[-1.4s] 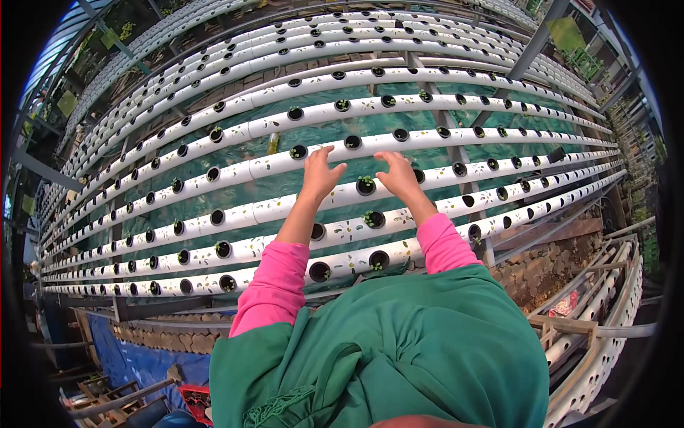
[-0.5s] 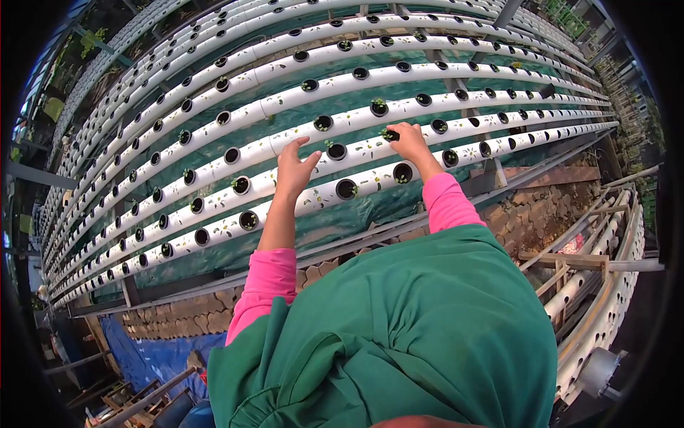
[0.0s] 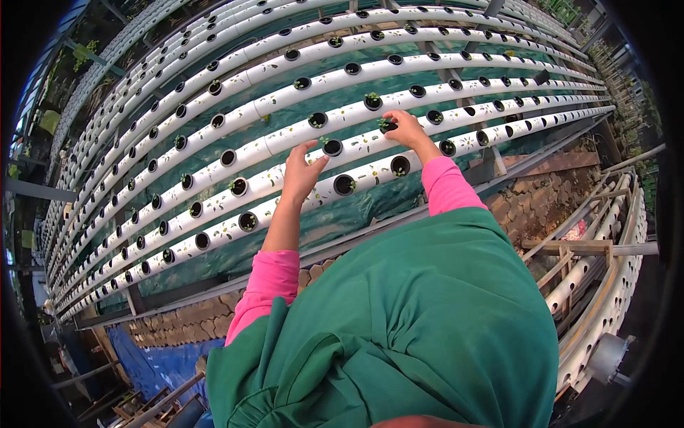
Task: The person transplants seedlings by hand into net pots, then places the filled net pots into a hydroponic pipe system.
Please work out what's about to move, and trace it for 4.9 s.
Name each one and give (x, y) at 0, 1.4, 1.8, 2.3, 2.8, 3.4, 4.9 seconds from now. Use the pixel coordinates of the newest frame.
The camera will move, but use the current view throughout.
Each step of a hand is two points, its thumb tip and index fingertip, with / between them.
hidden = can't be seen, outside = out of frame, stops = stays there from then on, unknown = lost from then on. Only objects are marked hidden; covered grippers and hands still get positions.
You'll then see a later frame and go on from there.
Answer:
black net pot with seedling: (388, 125) (322, 96) (329, 99) (360, 103) (374, 101) (371, 96) (374, 101)
black net pot with seedling: (373, 102) (373, 102) (373, 102) (381, 111) (389, 122) (387, 128) (387, 128)
left hand: (327, 157)/(315, 143) (323, 99)/(322, 99) (330, 101)/(327, 102) (371, 113)/(357, 104) (370, 118)/(362, 101) (379, 102)/(363, 82) (382, 107)/(369, 89)
right hand: (387, 136)/(385, 116) (336, 112)/(341, 108) (344, 112)/(349, 108) (381, 110)/(373, 97) (402, 126)/(402, 120) (400, 114)/(398, 109) (404, 111)/(406, 105)

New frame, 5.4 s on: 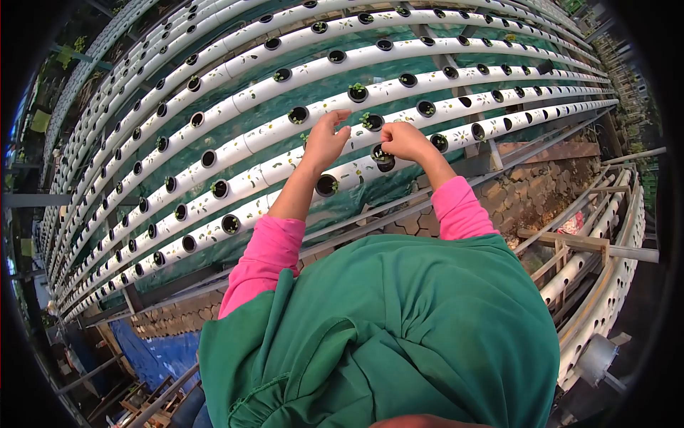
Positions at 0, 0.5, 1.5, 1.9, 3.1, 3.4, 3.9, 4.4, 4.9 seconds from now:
black net pot with seedling: (383, 157) (322, 124) (317, 124) (355, 119) (382, 155) (387, 162) stops
black net pot with seedling: (326, 185) (326, 185) (326, 185) (326, 185) (326, 185) (329, 184) (329, 182) (315, 172) (309, 183)
left hand: (347, 129)/(347, 112) (328, 126)/(326, 120) (324, 128)/(318, 123) (366, 129)/(352, 115) (338, 193)/(327, 159) (330, 199)/(329, 173) (328, 197)/(327, 171) (309, 171)/(305, 162) (294, 177)/(301, 172)
right hand: (386, 147)/(388, 144) (347, 104)/(346, 112) (336, 142)/(340, 131) (378, 127)/(373, 110) (349, 150)/(348, 143) (324, 158)/(324, 151) (342, 167)/(340, 162) (341, 172)/(336, 168) (322, 196)/(328, 179)

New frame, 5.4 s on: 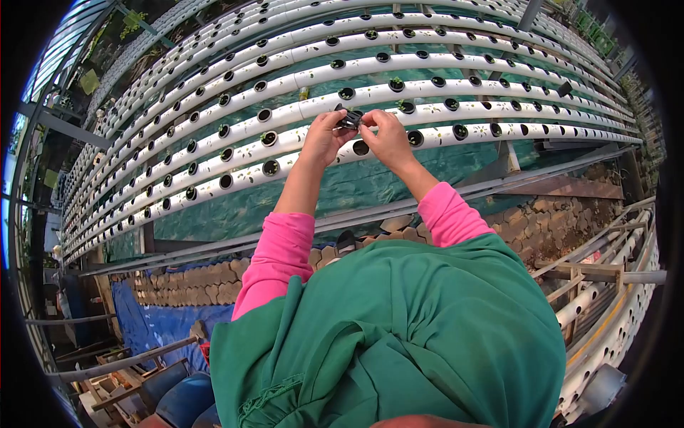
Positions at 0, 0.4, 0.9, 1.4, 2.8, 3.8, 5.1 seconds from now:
black net pot with seedling: (351, 120) (349, 117) (350, 118) (344, 120) (362, 147) stops
black net pot with seedling: (356, 116) (356, 116) (356, 116) (356, 116) (350, 92) (308, 79) (352, 115)
left hand: (341, 111)/(345, 113) (341, 108)/(338, 111) (344, 108)/(341, 111) (358, 128)/(347, 114) (335, 111)/(329, 100) (310, 84)/(313, 81) (351, 102)/(341, 84)
right hand: (361, 129)/(365, 121) (363, 126)/(365, 119) (361, 126)/(364, 121) (372, 131)/(373, 122) (347, 98)/(353, 89) (322, 92)/(327, 87) (358, 86)/(357, 84)

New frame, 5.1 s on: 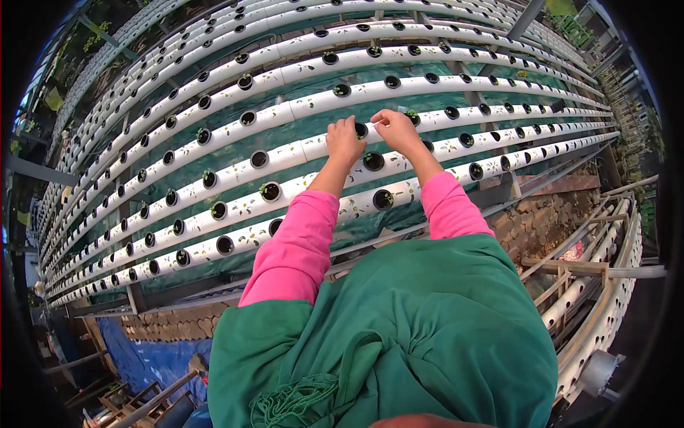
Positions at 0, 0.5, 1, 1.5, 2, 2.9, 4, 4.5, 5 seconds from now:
black net pot with seedling: (359, 131) (348, 117) (331, 112) (333, 117) (354, 127) stops
black net pot: (259, 159) (259, 159) (259, 159) (259, 159) (259, 159) (259, 159) (222, 154) (222, 144) (224, 143)
left hand: (363, 142)/(351, 118) (343, 113)/(338, 108) (327, 111)/(323, 105) (329, 116)/(326, 108) (353, 140)/(335, 114) (251, 192)/(240, 184) (234, 166)/(225, 144) (229, 159)/(217, 139) (231, 154)/(219, 137)
right hand: (378, 127)/(375, 123) (371, 127)/(372, 124) (342, 123)/(346, 122) (345, 131)/(349, 123) (362, 130)/(358, 126) (303, 160)/(302, 154) (233, 164)/(220, 158) (231, 162)/(221, 157) (235, 158)/(218, 148)

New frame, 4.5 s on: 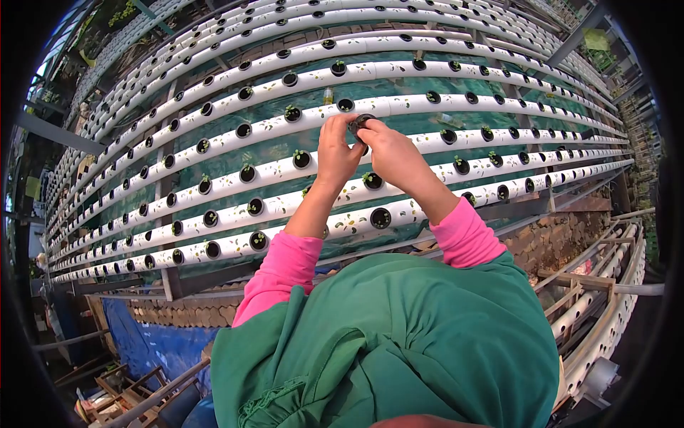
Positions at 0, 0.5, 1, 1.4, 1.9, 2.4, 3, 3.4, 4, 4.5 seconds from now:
black net pot: (362, 125) (364, 124) (351, 120) (346, 110) (402, 99) (524, 126) (601, 172) (608, 159) (602, 149) (602, 133)
left hand: (360, 142)/(355, 118) (363, 137)/(356, 116) (362, 132)/(348, 119) (353, 116)/(346, 111) (409, 101)/(403, 95) (532, 133)/(525, 125) (605, 181)/(602, 174) (611, 168)/(607, 162) (604, 156)/(602, 149) (599, 146)/(591, 133)
right hand: (377, 145)/(363, 138) (382, 142)/(363, 128) (400, 111)/(391, 100) (394, 109)/(396, 101) (419, 119)/(420, 110) (534, 151)/(533, 142) (606, 194)/(606, 190) (612, 178)/(613, 174) (604, 155)/(604, 152) (604, 138)/(604, 136)

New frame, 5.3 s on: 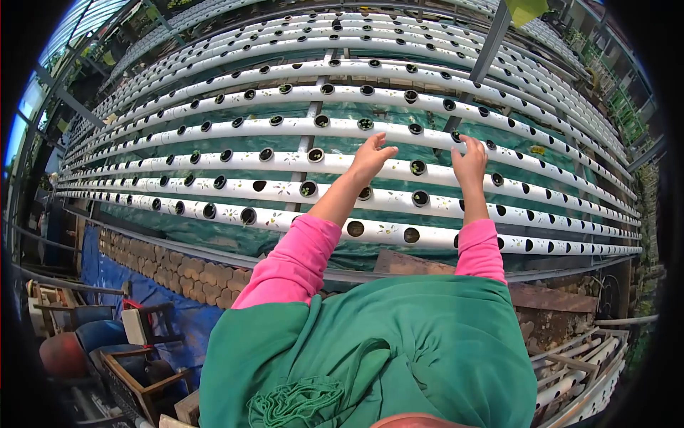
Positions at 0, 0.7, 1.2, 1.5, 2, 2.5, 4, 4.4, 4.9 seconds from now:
black net pot with seedling: (132, 181) (132, 181) (132, 181) (132, 181) (132, 181) (132, 181) (120, 166) stops
left hand: (395, 149)/(384, 134) (166, 168)/(168, 160) (106, 205)/(110, 202) (100, 213)/(102, 210) (100, 194)/(104, 191) (115, 182)/(121, 175) (116, 163)/(123, 161) (114, 163)/(120, 162) (113, 164)/(118, 164)
right hand: (454, 149)/(460, 137) (196, 153)/(199, 140) (125, 181)/(128, 171) (117, 184)/(119, 175) (113, 176)/(116, 168) (128, 173)/(132, 168) (121, 175)/(125, 172) (116, 174)/(118, 171) (117, 175)/(118, 171)

